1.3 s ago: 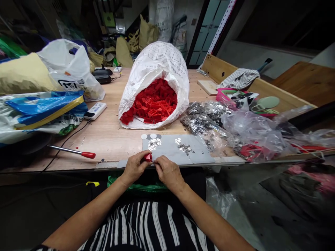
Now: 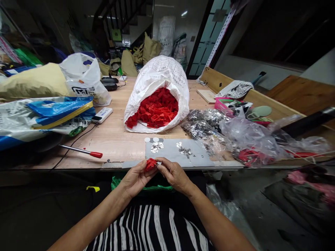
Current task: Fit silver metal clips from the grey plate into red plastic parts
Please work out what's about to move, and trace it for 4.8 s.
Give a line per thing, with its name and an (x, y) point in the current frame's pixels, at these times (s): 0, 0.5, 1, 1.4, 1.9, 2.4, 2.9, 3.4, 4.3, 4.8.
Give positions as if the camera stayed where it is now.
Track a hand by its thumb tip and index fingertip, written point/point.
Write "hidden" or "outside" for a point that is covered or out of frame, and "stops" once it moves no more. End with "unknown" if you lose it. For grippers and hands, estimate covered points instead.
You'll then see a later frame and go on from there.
red plastic part: (151, 165) (148, 180) hidden hidden hidden hidden hidden hidden hidden hidden
red plastic part: hidden hidden hidden hidden (146, 126) (149, 157) (149, 167) (152, 166) (152, 168) (154, 169)
small yellow-handled screwdriver: (160, 164) (161, 154) (160, 149) (161, 151) (160, 153) (196, 153) (196, 154) (179, 158) (165, 166) (168, 164)
left hand: (147, 160)/(150, 160) (150, 177)/(147, 180) (156, 164)/(158, 163) (151, 128)/(150, 120) (150, 128)/(150, 127) (148, 156)/(147, 153) (152, 171)/(150, 162) (156, 169)/(154, 163) (157, 170)/(155, 164) (158, 171)/(158, 166)
right hand: (158, 166)/(153, 161) (160, 156)/(157, 154) (159, 151)/(158, 150) (161, 152)/(158, 151) (160, 153)/(157, 151) (195, 153)/(192, 152) (195, 155)/(193, 154) (174, 159)/(175, 160) (159, 166)/(157, 169) (159, 167)/(163, 166)

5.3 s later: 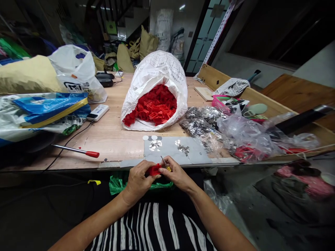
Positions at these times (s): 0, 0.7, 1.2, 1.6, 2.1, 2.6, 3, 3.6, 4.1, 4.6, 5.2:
red plastic part: (154, 171) (147, 163) (145, 160) (147, 157) (148, 159) (149, 160) (148, 157) (150, 158) (149, 160) (150, 163) (151, 168)
small yellow-handled screwdriver: (166, 165) (163, 147) (160, 147) (162, 153) (160, 160) (163, 158) (162, 161) (158, 162) (158, 161) (157, 164) (158, 167)
left hand: (160, 174)/(158, 167) (151, 166)/(147, 159) (149, 163)/(148, 154) (149, 160)/(147, 148) (150, 161)/(150, 149) (152, 164)/(151, 151) (152, 163)/(152, 154) (152, 163)/(155, 153) (152, 165)/(153, 156) (146, 158)/(145, 161) (148, 164)/(147, 168)
right hand: (160, 168)/(163, 167) (161, 149)/(160, 150) (159, 151)/(157, 149) (155, 155)/(156, 158) (155, 164)/(155, 166) (161, 161)/(155, 157) (160, 164)/(157, 162) (158, 163)/(155, 163) (159, 162)/(155, 159) (156, 169)/(150, 157) (157, 164)/(151, 165)

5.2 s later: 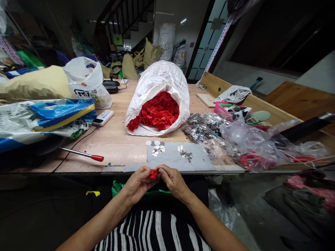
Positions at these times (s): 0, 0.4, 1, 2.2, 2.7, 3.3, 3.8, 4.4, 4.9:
small yellow-handled screwdriver: (161, 172) (165, 145) hidden (195, 153) (191, 154) (162, 171) (166, 167) (164, 170) (159, 165)
left hand: (151, 169)/(150, 173) (151, 191)/(153, 187) (152, 189)/(154, 185) (152, 175)/(150, 168) (153, 174)/(150, 165) (154, 177)/(154, 165) (153, 176)/(154, 165) (156, 182)/(158, 172) (150, 177)/(148, 167)
right hand: (159, 169)/(153, 170) (163, 147)/(161, 145) (166, 130)/(160, 126) (193, 154)/(191, 152) (188, 153)/(187, 153) (158, 171)/(156, 171) (159, 169)/(160, 168) (157, 175)/(161, 171) (154, 171)/(156, 167)

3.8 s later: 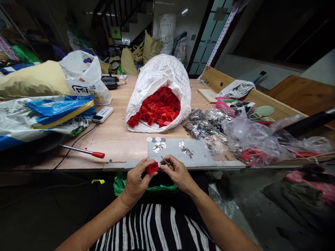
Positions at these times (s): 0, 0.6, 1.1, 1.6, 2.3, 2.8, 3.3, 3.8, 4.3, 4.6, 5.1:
red plastic part: (152, 168) (155, 174) (149, 169) (144, 163) (145, 160) (148, 162) (151, 162) (150, 159) (151, 160) (151, 160) (148, 160)
small yellow-handled screwdriver: (167, 163) (166, 166) (160, 162) (160, 148) (163, 153) (162, 160) (166, 160) (161, 162) (159, 163) (158, 164) (163, 162)
left hand: (154, 172)/(155, 161) (158, 178)/(160, 168) (151, 173)/(149, 164) (147, 167)/(145, 157) (145, 160)/(144, 151) (148, 159)/(148, 152) (152, 164)/(151, 153) (154, 164)/(155, 154) (153, 164)/(156, 156) (152, 163)/(155, 156) (154, 165)/(152, 155)
right hand: (161, 165)/(161, 164) (159, 171)/(162, 168) (156, 167)/(157, 163) (158, 151)/(159, 151) (159, 155)/(159, 153) (156, 163)/(154, 164) (161, 164)/(158, 161) (161, 164)/(157, 162) (161, 164)/(157, 164) (159, 164)/(157, 165) (163, 166)/(159, 163)

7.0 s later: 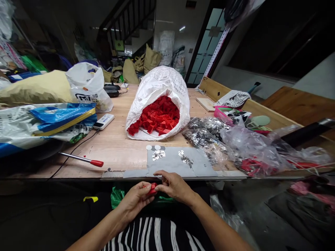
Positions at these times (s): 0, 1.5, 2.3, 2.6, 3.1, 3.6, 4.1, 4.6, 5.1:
red plastic part: hidden (148, 180) (149, 181) (151, 180) (150, 177) (151, 178) (152, 181) (153, 185) (154, 185)
small yellow-handled screwdriver: hidden hidden (193, 163) (191, 166) (174, 174) (164, 175) (163, 173) (162, 177) (169, 171)
left hand: (152, 186)/(151, 187) (152, 181)/(150, 171) (151, 180)/(149, 169) (153, 180)/(151, 169) (154, 182)/(151, 169) (154, 182)/(154, 171) (150, 174)/(157, 171) (152, 177)/(157, 181) (152, 177)/(159, 171)
right hand: (156, 187)/(154, 176) (175, 167)/(172, 167) (191, 165)/(192, 164) (188, 168)/(188, 167) (168, 175)/(167, 175) (160, 178)/(158, 179) (161, 175)/(158, 174) (161, 179)/(155, 179) (163, 175)/(161, 175)

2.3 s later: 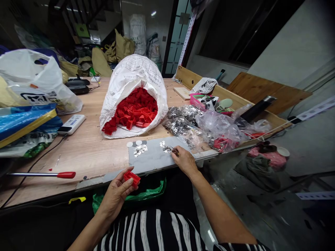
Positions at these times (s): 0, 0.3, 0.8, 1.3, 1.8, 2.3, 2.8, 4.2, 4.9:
red plastic part: (132, 178) (133, 177) (131, 174) (132, 176) (134, 178) (135, 182) (137, 181) (141, 186) (131, 174)
small yellow-handled screwdriver: (174, 151) (173, 154) (156, 165) (146, 170) (144, 168) (144, 172) (150, 164) (152, 173) (147, 146)
left hand: (133, 177)/(132, 166) (135, 177)/(133, 165) (136, 179)/(132, 166) (136, 179)/(134, 168) (130, 171)/(139, 166) (133, 174)/(139, 177) (134, 174)/(141, 166) (138, 191)/(144, 180) (132, 177)/(130, 169)
right hand: (173, 153)/(173, 152) (170, 156)/(170, 155) (150, 169)/(149, 168) (142, 173)/(140, 175) (142, 170)/(139, 170) (143, 174)/(137, 175) (145, 169)/(143, 170) (145, 185)/(146, 177) (146, 148)/(145, 147)

